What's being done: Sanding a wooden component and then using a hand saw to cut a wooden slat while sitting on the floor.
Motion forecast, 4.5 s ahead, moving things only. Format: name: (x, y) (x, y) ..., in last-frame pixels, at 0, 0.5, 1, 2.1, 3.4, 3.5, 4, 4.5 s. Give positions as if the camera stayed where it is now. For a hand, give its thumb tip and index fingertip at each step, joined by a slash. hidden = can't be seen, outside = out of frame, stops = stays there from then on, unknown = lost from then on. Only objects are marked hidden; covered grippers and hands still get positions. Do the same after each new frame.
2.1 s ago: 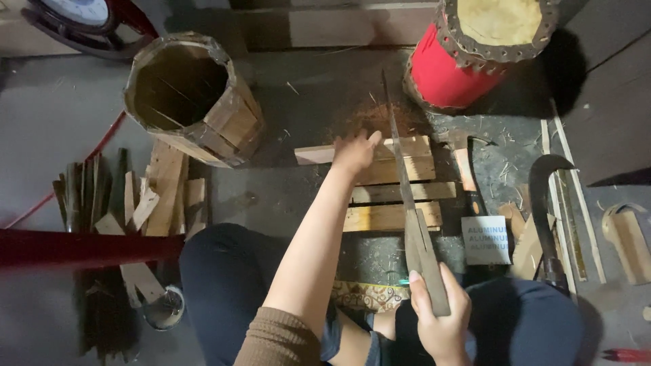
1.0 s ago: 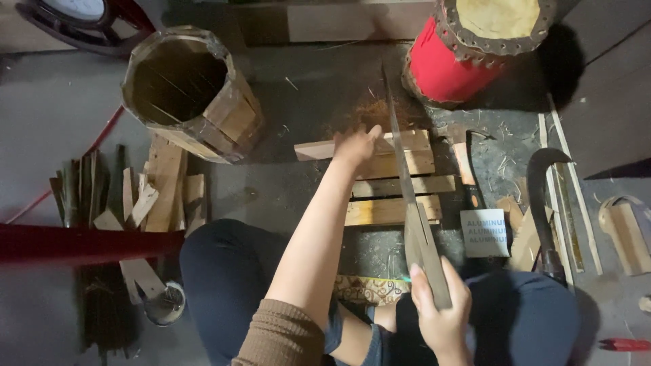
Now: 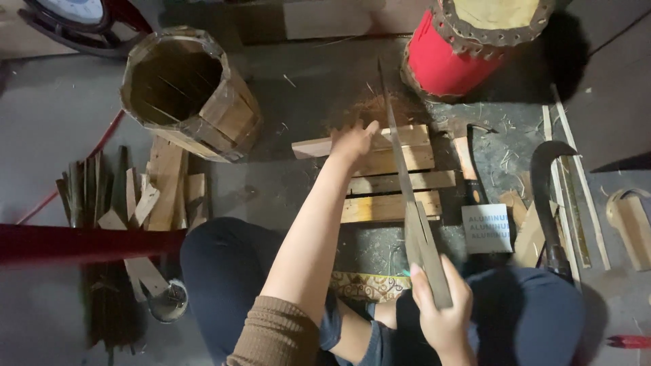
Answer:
hand saw with wooden handle: (409, 195) (408, 196) (409, 194) (408, 198) (411, 207) (413, 209) (413, 213) (415, 217)
right hand: (413, 269)/(419, 272) (412, 272)/(423, 270) (417, 266)/(422, 282) (416, 276)/(419, 293) (422, 293)/(421, 299) (424, 294)/(424, 306) (423, 297)/(426, 296) (426, 302)/(427, 310)

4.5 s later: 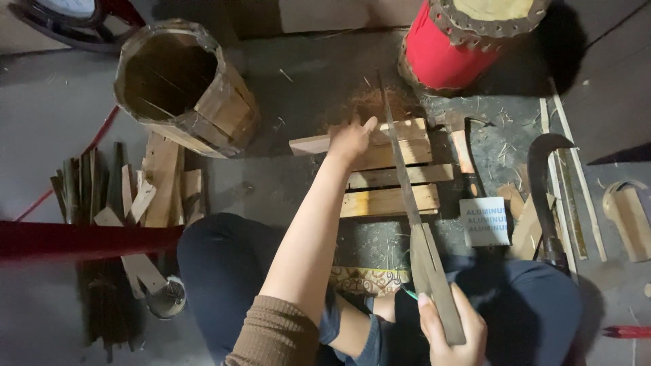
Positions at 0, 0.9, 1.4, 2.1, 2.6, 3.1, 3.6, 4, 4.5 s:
hand saw with wooden handle: (412, 209) (412, 197) (412, 193) (412, 200) (412, 202) (411, 198) (412, 199) (408, 189) (408, 186)
right hand: (423, 294)/(424, 303) (424, 276)/(425, 289) (423, 274)/(427, 295) (422, 280)/(423, 297) (421, 280)/(421, 296) (418, 275)/(418, 291) (420, 275)/(423, 294) (416, 264)/(424, 289) (415, 261)/(419, 281)

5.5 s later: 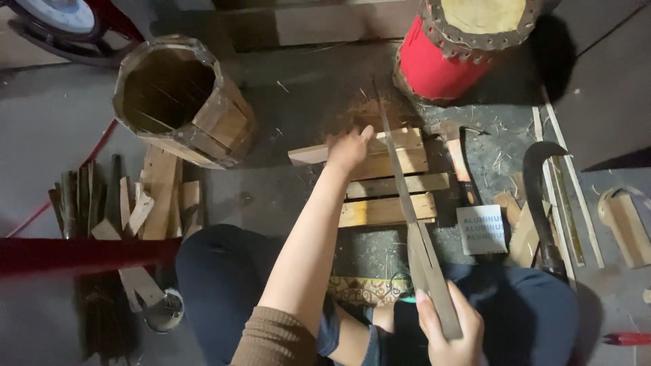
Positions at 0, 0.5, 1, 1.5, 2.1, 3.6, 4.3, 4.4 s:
left hand: (359, 139)/(365, 135) (361, 145)/(365, 136) (364, 151)/(366, 137) (362, 152)/(365, 138) (358, 149)/(365, 137) (370, 124)/(355, 118) (369, 122)/(353, 120) (368, 122)/(353, 129)
right hand: (420, 294)/(423, 294) (421, 303)/(424, 303) (415, 304)/(421, 307) (417, 313)/(427, 305) (420, 310)/(424, 317) (423, 305)/(428, 304) (417, 300)/(426, 300) (417, 302)/(426, 304)

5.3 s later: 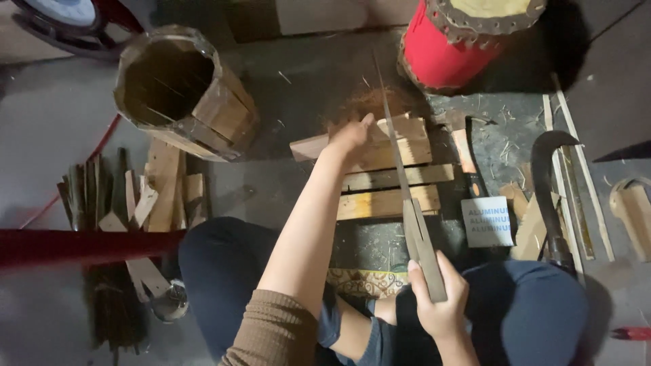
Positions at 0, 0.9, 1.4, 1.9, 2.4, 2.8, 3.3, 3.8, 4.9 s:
hand saw with wooden handle: (405, 187) (404, 188) (402, 189) (401, 183) (407, 197) (423, 200) (412, 213) (414, 221) (409, 219)
left hand: (370, 114)/(352, 109) (359, 135)/(371, 131) (372, 120)/(357, 113) (362, 129)/(373, 121) (358, 158)/(371, 136) (368, 126)/(362, 123) (367, 123)/(373, 119) (364, 122)/(372, 118) (363, 126)/(358, 118)
right hand: (413, 267)/(417, 276) (411, 267)/(416, 273) (408, 266)/(412, 275) (409, 260)/(414, 274) (416, 276)/(416, 288) (432, 293)/(432, 303) (425, 308)/(439, 296) (426, 317)/(426, 315) (417, 310)/(424, 311)

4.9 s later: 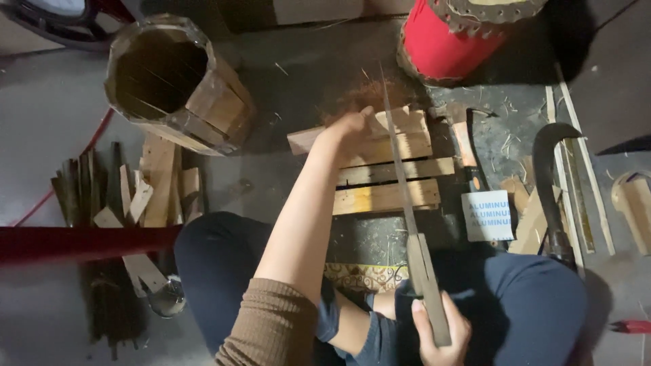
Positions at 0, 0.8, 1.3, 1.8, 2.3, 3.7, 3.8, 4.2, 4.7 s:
hand saw with wooden handle: (409, 211) (412, 209) (415, 214) (414, 225) (417, 224) (415, 228) (414, 227) (417, 229) (420, 225)
left hand: (363, 115)/(357, 107) (365, 117)/(372, 116) (352, 122)/(367, 110) (358, 135)/(365, 123) (358, 133)/(370, 118) (363, 132)/(372, 117) stops
right hand: (416, 302)/(423, 304) (422, 304)/(430, 298) (429, 314)/(439, 305) (429, 329)/(443, 315) (435, 327)/(446, 318) (428, 340)/(439, 330) (430, 341)/(434, 331) (433, 341)/(446, 325) (439, 332)/(444, 321)

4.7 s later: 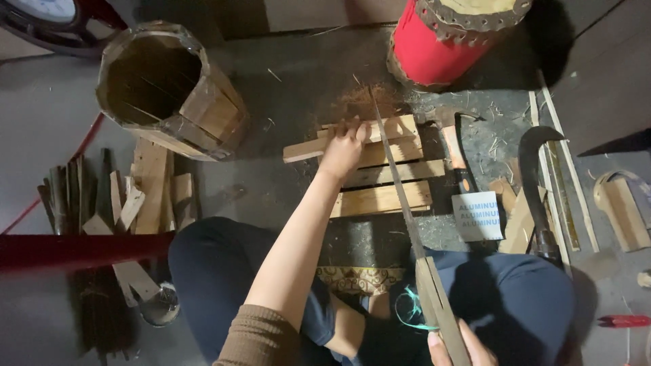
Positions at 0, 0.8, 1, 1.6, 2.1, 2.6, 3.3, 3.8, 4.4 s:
hand saw with wooden handle: (412, 229) (413, 229) (413, 226) (410, 223) (409, 216) (408, 215) (410, 222) (402, 200) (395, 198)
right hand: (433, 334)/(438, 323) (433, 337)/(449, 319) (433, 332)/(449, 315) (432, 325)/(441, 317) (425, 309)/(434, 308) (426, 308)/(431, 308) (428, 316)/(431, 307) (413, 284)/(413, 286) (404, 284)/(407, 288)

